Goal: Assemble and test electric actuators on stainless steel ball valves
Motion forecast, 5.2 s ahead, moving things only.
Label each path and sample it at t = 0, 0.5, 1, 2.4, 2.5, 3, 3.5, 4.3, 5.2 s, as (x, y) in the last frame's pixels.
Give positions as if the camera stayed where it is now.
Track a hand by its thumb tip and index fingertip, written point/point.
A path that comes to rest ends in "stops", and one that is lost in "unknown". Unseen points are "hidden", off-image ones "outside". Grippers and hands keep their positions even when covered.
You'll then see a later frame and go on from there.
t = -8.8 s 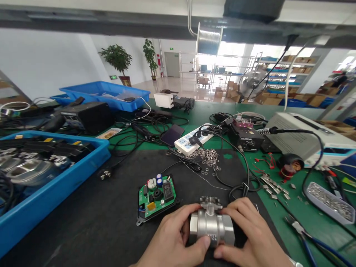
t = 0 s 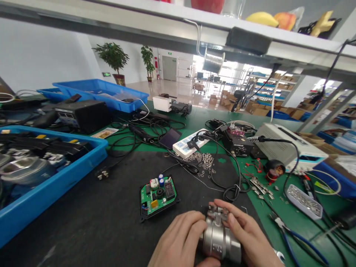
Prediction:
stainless steel ball valve: (219, 237) (221, 234) (221, 238) (196, 213) (196, 213) (196, 213) (194, 217) (188, 214) (191, 216)
small metal stem adapter: hidden hidden hidden hidden hidden (258, 190) (252, 191) (190, 213) (193, 213)
left hand: (221, 261)/(211, 228) (205, 250)/(210, 221) (155, 233)/(158, 242) (173, 198)/(171, 171) (176, 208)/(183, 190) (182, 219)/(192, 204) (181, 220)/(192, 206) (181, 225)/(189, 207) (180, 222)/(191, 206)
right hand: (228, 214)/(216, 203) (231, 207)/(216, 201) (217, 250)/(213, 206) (193, 234)/(197, 198) (190, 237)/(195, 202) (261, 191)/(263, 193) (252, 203)/(252, 193) (193, 218)/(193, 219) (195, 217)/(193, 213)

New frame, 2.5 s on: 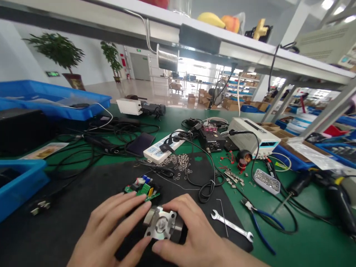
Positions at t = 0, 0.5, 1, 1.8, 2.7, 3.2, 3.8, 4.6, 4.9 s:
stainless steel ball valve: (163, 225) (165, 224) (159, 231) (151, 230) (156, 231) (157, 231) (157, 230) (164, 222) (164, 219)
small metal stem adapter: hidden (229, 182) (220, 186) (152, 229) (157, 227) (158, 226) (159, 225) (165, 217) (166, 215)
left hand: (141, 225)/(146, 204) (149, 235)/(159, 216) (145, 239)/(156, 220) (143, 245)/(151, 222) (144, 241)/(154, 220) (144, 239)/(155, 219) (146, 240)/(155, 220) (148, 233)/(166, 217) (136, 214)/(128, 186)
right hand: (155, 255)/(161, 213) (231, 182)/(233, 184) (220, 198)/(221, 188) (156, 234)/(155, 235) (160, 231)/(158, 227) (159, 232)/(158, 226) (159, 230)/(160, 224) (159, 247)/(164, 215) (164, 237)/(167, 208)

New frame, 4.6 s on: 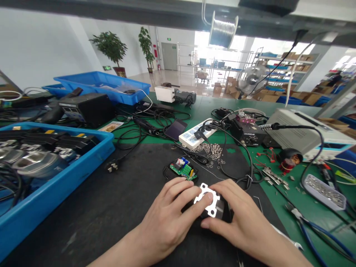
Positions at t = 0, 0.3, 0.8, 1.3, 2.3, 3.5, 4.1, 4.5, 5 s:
black actuator with green circuit board: (182, 171) (182, 171) (180, 176) (154, 157) (180, 172) (193, 189) (197, 187) (192, 189) (194, 187)
stainless steel ball valve: (209, 203) (206, 200) (206, 201) (203, 209) (201, 203) (210, 203) stops
left hand: (194, 208)/(213, 199) (183, 189)/(179, 163) (185, 187)/(172, 162) (133, 152)/(151, 149) (180, 186)/(163, 168) (208, 208)/(176, 183) (212, 209)/(181, 181) (194, 219)/(173, 177) (199, 217)/(193, 158)
right hand: (205, 223)/(207, 197) (207, 215)/(208, 190) (204, 217)/(207, 187) (211, 214)/(202, 186) (202, 213)/(214, 206) (205, 212)/(209, 196) (207, 211)/(210, 196) (202, 217)/(209, 198) (200, 216)/(206, 195)

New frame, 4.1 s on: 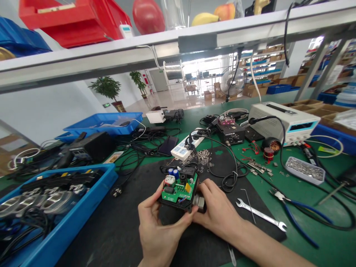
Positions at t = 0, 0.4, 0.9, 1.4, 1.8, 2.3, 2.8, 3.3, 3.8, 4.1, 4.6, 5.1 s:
black power plug: (189, 145) (189, 145) (189, 145) (189, 145) (185, 143) (182, 146) (181, 148) stops
left hand: (192, 206)/(162, 188) (178, 217)/(158, 187) (178, 213)/(175, 168) (176, 221)/(172, 169) (176, 230)/(170, 171) (173, 228)/(171, 170) (174, 228)/(171, 170) (175, 224)/(172, 170) (174, 225)/(172, 169) (173, 227)/(173, 169) (173, 231)/(173, 169) (172, 222)/(172, 168)
right hand: (195, 210)/(196, 197) (191, 217)/(196, 198) (190, 216)/(194, 197) (194, 150)/(196, 150) (180, 147)/(183, 145) (177, 147)/(182, 144) (178, 150)/(182, 145) (178, 151)/(182, 146) (178, 151)/(182, 146) (178, 151)/(181, 146) (178, 151)/(182, 147) (200, 169)/(202, 170)

